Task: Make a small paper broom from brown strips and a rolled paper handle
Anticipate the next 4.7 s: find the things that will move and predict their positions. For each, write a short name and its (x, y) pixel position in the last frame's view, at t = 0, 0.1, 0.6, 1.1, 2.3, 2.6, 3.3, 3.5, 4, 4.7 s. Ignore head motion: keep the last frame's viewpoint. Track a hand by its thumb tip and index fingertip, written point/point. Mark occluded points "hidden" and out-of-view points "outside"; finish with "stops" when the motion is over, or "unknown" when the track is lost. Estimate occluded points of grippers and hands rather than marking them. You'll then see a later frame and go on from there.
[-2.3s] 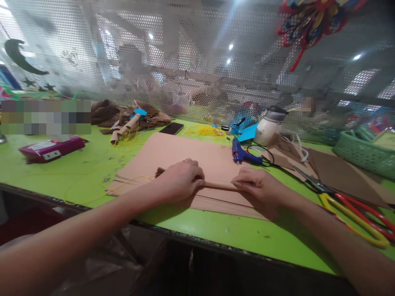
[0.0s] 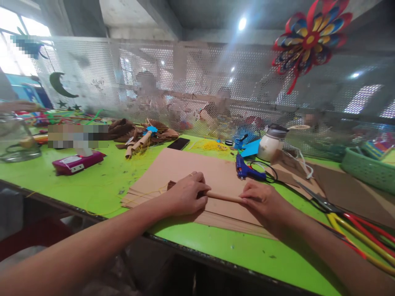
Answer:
left hand: (207, 197)/(210, 195) (209, 194)/(210, 195) (210, 192)/(204, 199) (212, 192)/(204, 196) (211, 190)/(204, 192) (211, 189)/(206, 190) (205, 189)/(203, 192) (205, 190)/(203, 192) (203, 192)/(202, 194) (203, 186)/(200, 191)
right hand: (241, 199)/(241, 205) (241, 199)/(240, 205) (240, 199)/(242, 207) (241, 195)/(243, 200) (246, 196)/(243, 197) (245, 197)/(242, 200) (241, 199)/(236, 198) (240, 201)/(242, 202) (240, 197)/(241, 205) (242, 191)/(244, 198)

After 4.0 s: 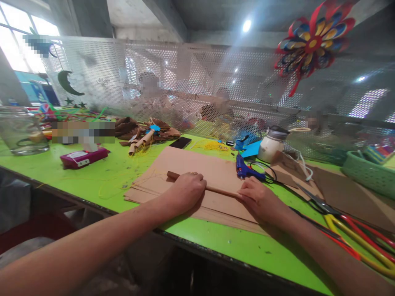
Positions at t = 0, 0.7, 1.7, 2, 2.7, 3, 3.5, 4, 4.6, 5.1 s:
small brown paper broom with rolled handle: (207, 187) (207, 185) (207, 184) (205, 184) (208, 183) (207, 177) (206, 156) (211, 150) (209, 152) (208, 156)
left hand: (203, 189)/(202, 191) (203, 184)/(200, 189) (206, 181)/(201, 188) (205, 183)/(200, 190) (197, 169)/(200, 171) (216, 186)/(219, 188) (220, 168)/(220, 169) (223, 166)/(225, 168) (220, 166)/(220, 164) (221, 167)/(221, 164)
right hand: (239, 195)/(239, 203) (241, 190)/(243, 196) (241, 192)/(239, 196) (238, 193)/(234, 190) (234, 195)/(236, 199) (234, 193)/(236, 197) (228, 185)/(222, 183) (227, 189)/(222, 185) stops

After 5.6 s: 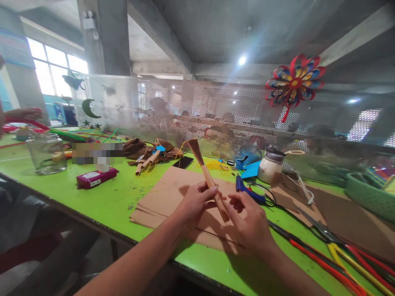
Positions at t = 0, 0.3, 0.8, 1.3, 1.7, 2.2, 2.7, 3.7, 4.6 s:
left hand: (220, 188)/(219, 190) (222, 191)/(222, 192) (225, 193)/(224, 193) (225, 194)/(224, 191) (224, 191)/(220, 191) (221, 189)/(219, 191) (218, 189)/(216, 190) (219, 189)/(219, 189) (214, 176)/(211, 179)
right hand: (226, 205)/(227, 201) (221, 206)/(222, 217) (220, 206)/(221, 221) (222, 206)/(221, 219) (222, 209)/(221, 213) (223, 204)/(219, 214) (219, 214)/(227, 228) (215, 213)/(223, 223) (253, 194)/(246, 189)

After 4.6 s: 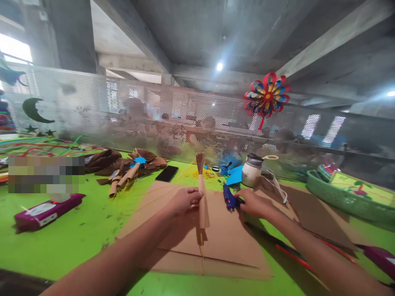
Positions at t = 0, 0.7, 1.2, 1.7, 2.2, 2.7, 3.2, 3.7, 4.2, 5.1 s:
small brown paper broom with rolled handle: (202, 193) (199, 195) (198, 194) (201, 197) (208, 206) (213, 212) stops
blue hot glue gun: (230, 198) (232, 199) (260, 192) (269, 191) (253, 200) (251, 201) stops
left hand: (207, 194)/(203, 195) (204, 196)/(202, 198) (206, 196)/(202, 200) (207, 198)/(205, 199) (213, 208)/(210, 211) (217, 214)/(217, 217) stops
right hand: (242, 203)/(235, 199) (240, 205)/(236, 196) (256, 200)/(254, 195) (264, 199)/(259, 196) (250, 209)/(248, 214) (248, 210)/(249, 219) (249, 215)/(251, 221) (249, 212)/(249, 214) (249, 212)/(248, 216) (248, 212)/(251, 220)

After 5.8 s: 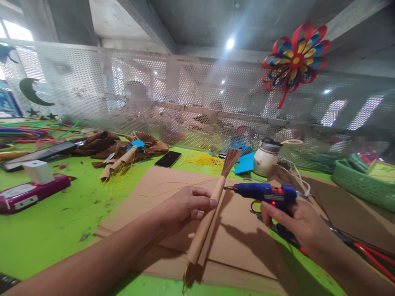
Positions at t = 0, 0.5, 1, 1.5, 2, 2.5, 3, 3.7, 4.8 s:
blue hot glue gun: (268, 194) (267, 200) (268, 202) (268, 204) (266, 201) (266, 203) (264, 208) (264, 221) (262, 221)
left hand: (220, 206)/(216, 211) (219, 204)/(215, 208) (219, 203)/(219, 205) (219, 203)/(217, 205) (219, 204)/(214, 208) (219, 203)/(214, 205) (218, 201)/(210, 205) (217, 200)/(208, 204) (217, 203)/(203, 206)
right hand: (265, 207)/(270, 223) (265, 213)/(269, 228) (265, 214)/(273, 230) (265, 218)/(270, 227) (263, 215)/(269, 228) (262, 221)/(267, 230) (261, 224)/(264, 230) (264, 239)/(255, 234) (266, 239)/(256, 234)

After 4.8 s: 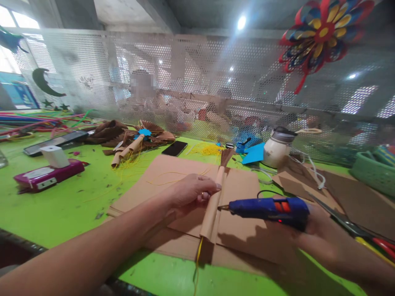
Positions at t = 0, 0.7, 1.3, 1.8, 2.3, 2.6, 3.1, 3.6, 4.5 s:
blue hot glue gun: (272, 210) (272, 222) (273, 220) (274, 219) (273, 207) (272, 213) (271, 215) (269, 205) (269, 214)
right hand: (275, 227)/(265, 221) (280, 243)/(260, 232) unknown

